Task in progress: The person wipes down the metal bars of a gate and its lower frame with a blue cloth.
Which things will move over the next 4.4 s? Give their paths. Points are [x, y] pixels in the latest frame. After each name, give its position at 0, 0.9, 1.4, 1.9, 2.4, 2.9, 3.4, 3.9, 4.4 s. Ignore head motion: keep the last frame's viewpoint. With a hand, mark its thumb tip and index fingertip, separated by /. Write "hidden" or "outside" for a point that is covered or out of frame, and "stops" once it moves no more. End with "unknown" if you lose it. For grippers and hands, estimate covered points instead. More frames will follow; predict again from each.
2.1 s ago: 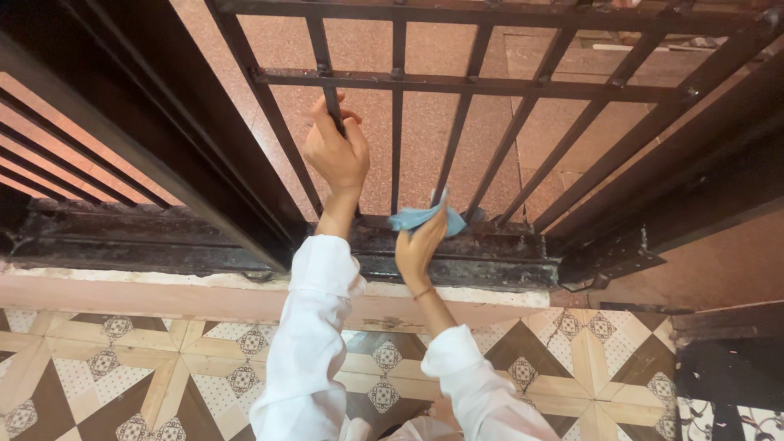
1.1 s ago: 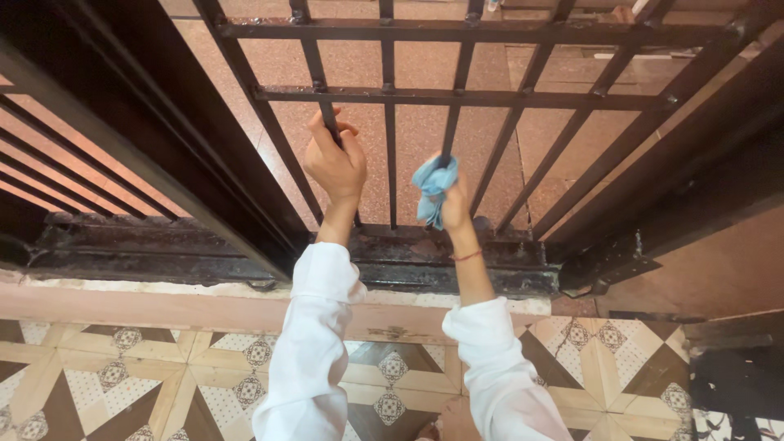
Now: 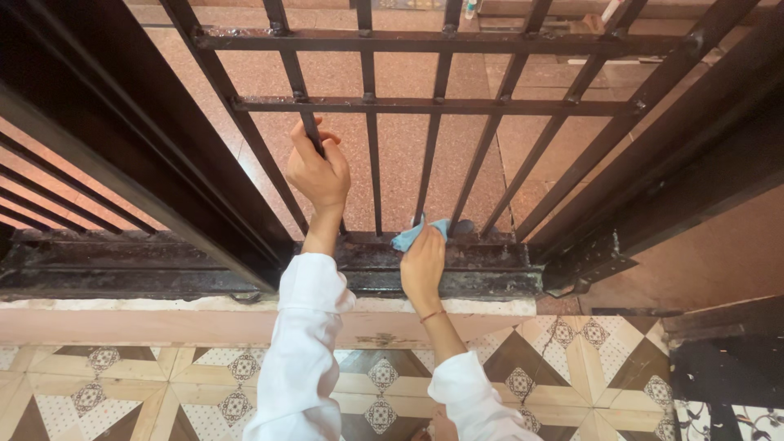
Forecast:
blue cleaning cloth: [418, 234] [432, 138] [424, 164] [413, 196] [410, 213] [417, 226] [382, 236] [371, 182] [366, 137]
right hand: [412, 239]/[421, 220] [431, 129]/[422, 104] [428, 162]/[428, 144] [415, 189]/[410, 181] [409, 210]/[407, 201] [412, 232]/[420, 211] [360, 244]/[385, 219] [366, 173]/[363, 160] [362, 122]/[353, 108]

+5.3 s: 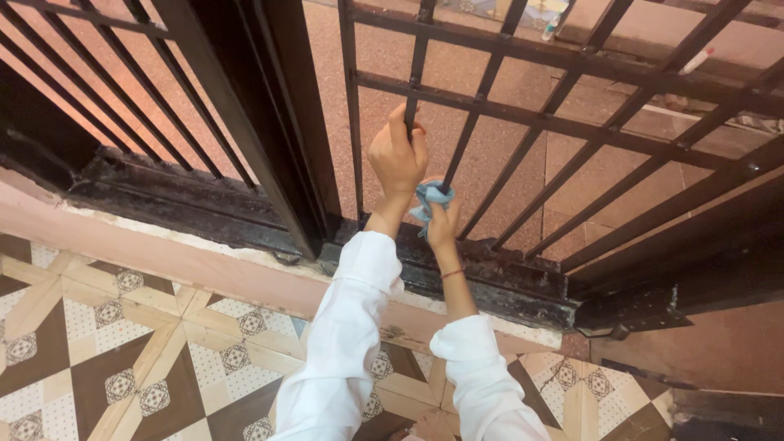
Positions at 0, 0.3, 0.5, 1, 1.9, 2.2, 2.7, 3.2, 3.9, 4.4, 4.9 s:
blue cleaning cloth: [430, 200] [427, 206] [427, 211] [430, 217] [436, 219] [436, 219] [434, 218] [435, 247] [395, 185] [404, 143] [394, 197]
left hand: [416, 124]/[410, 102] [416, 127]/[410, 104] [417, 130]/[413, 107] [422, 133]/[415, 109] [394, 285]/[403, 253] [401, 297]/[404, 251] [406, 298]/[402, 248] stops
right hand: [429, 191]/[428, 185] [424, 201]/[425, 195] [423, 210]/[427, 201] [422, 224]/[442, 213] [431, 215]/[442, 211] [431, 215]/[438, 217] [427, 216]/[436, 217] [421, 252]/[447, 233] [398, 178]/[402, 167] [410, 118]/[403, 103] [400, 184]/[391, 182]

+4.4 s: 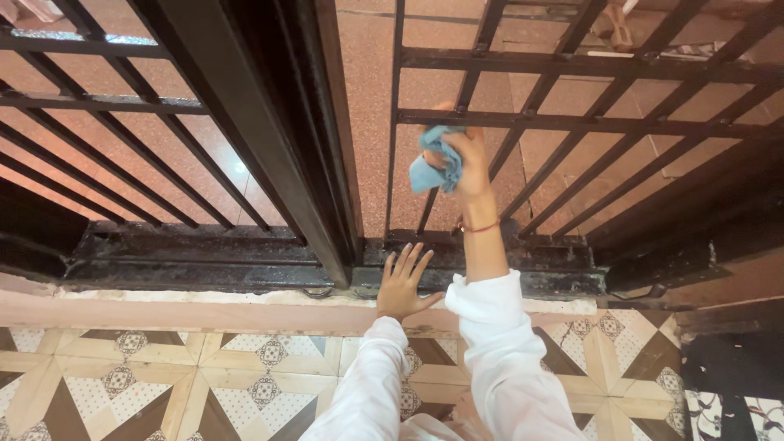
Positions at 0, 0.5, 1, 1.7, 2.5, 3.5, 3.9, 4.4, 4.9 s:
blue cleaning cloth: [439, 159] [417, 206] [410, 222] [412, 221] [426, 176] [411, 225] [425, 245] [381, 226] [382, 134]
left hand: [443, 294]/[428, 251] [444, 293]/[428, 251] [439, 291]/[423, 257] [438, 291]/[422, 259] [443, 294]/[429, 252] [438, 294]/[422, 261] [442, 293]/[427, 257] [441, 288]/[432, 248] [425, 280]/[429, 255]
right hand: [441, 135]/[431, 122] [421, 193]/[410, 192] [411, 213]/[406, 211] [415, 210]/[415, 205] [428, 161]/[422, 151] [415, 216]/[413, 206] [429, 247]/[432, 231] [384, 219]/[389, 206] [387, 115]/[380, 102]

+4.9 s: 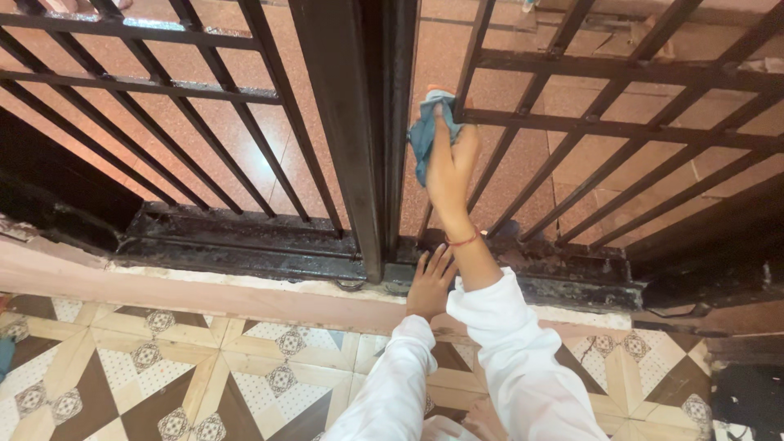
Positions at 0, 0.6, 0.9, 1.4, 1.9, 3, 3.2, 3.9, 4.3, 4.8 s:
blue cleaning cloth: [431, 132] [419, 196] [415, 214] [421, 231] [550, 275] [550, 264] [527, 265] [567, 276] [564, 266] [563, 278]
left hand: [450, 283]/[457, 258] [466, 286]/[463, 251] [472, 292]/[464, 251] stops
right hand: [438, 114]/[432, 102] [423, 187]/[420, 182] [418, 204]/[418, 197] [423, 228]/[435, 214] [531, 283]/[552, 266] [528, 250]/[536, 240] [505, 255]/[512, 240] [548, 272]/[556, 252] [549, 255]/[554, 240] [544, 273]/[547, 254]

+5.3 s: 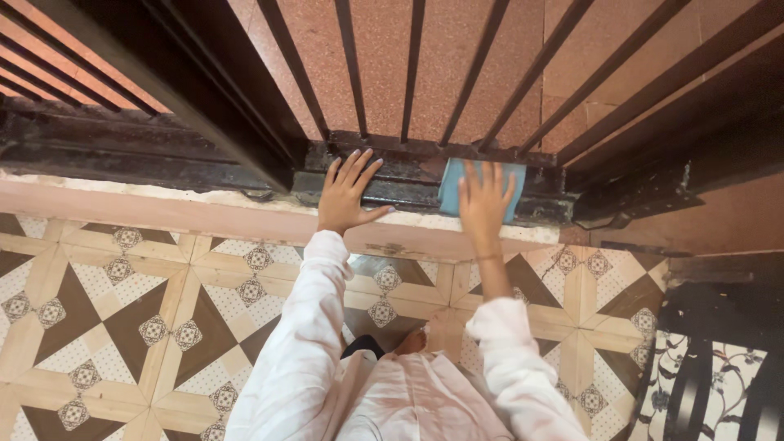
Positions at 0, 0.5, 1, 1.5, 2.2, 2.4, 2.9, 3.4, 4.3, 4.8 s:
blue cleaning cloth: [481, 189] [420, 170] [404, 177] [388, 175] [389, 178] [377, 169] [409, 190] [394, 177] [381, 174] [404, 177]
left hand: [393, 208]/[379, 160] [392, 205]/[375, 158] [387, 197]/[369, 154] [369, 182]/[334, 151] [378, 192]/[352, 149] [378, 191]/[351, 149] [373, 187]/[352, 148] stops
right hand: [460, 180]/[467, 160] [398, 154]/[404, 143] [382, 179]/[380, 154] [365, 184]/[357, 155] [369, 194]/[356, 167] [353, 182]/[348, 152] [383, 205]/[374, 176] [365, 186]/[364, 151] [356, 186]/[352, 153] [377, 187]/[381, 156]

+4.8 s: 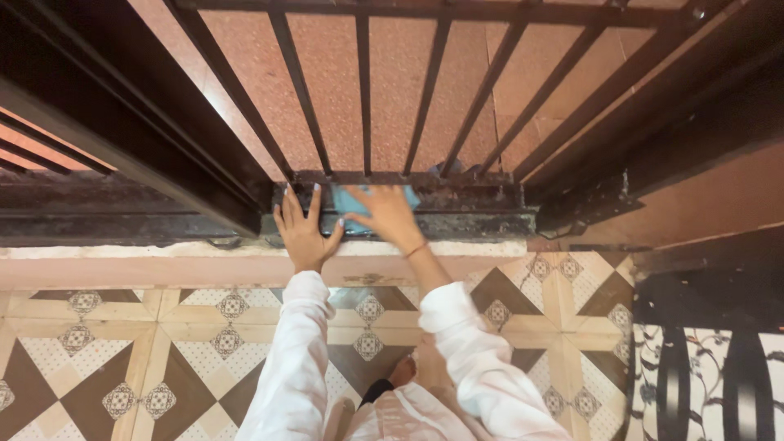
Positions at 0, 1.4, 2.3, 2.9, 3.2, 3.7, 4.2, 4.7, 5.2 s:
blue cleaning cloth: [372, 205] [339, 204] [451, 211] [337, 201] [342, 206] [478, 208] [401, 213] [332, 205] [373, 209]
right hand: [347, 218]/[348, 187] [316, 216]/[310, 185] [421, 222]/[424, 189] [320, 219]/[309, 184] [329, 218]/[314, 193] [451, 216]/[446, 188] [382, 222]/[373, 195] [317, 211]/[312, 186] [350, 222]/[350, 186]

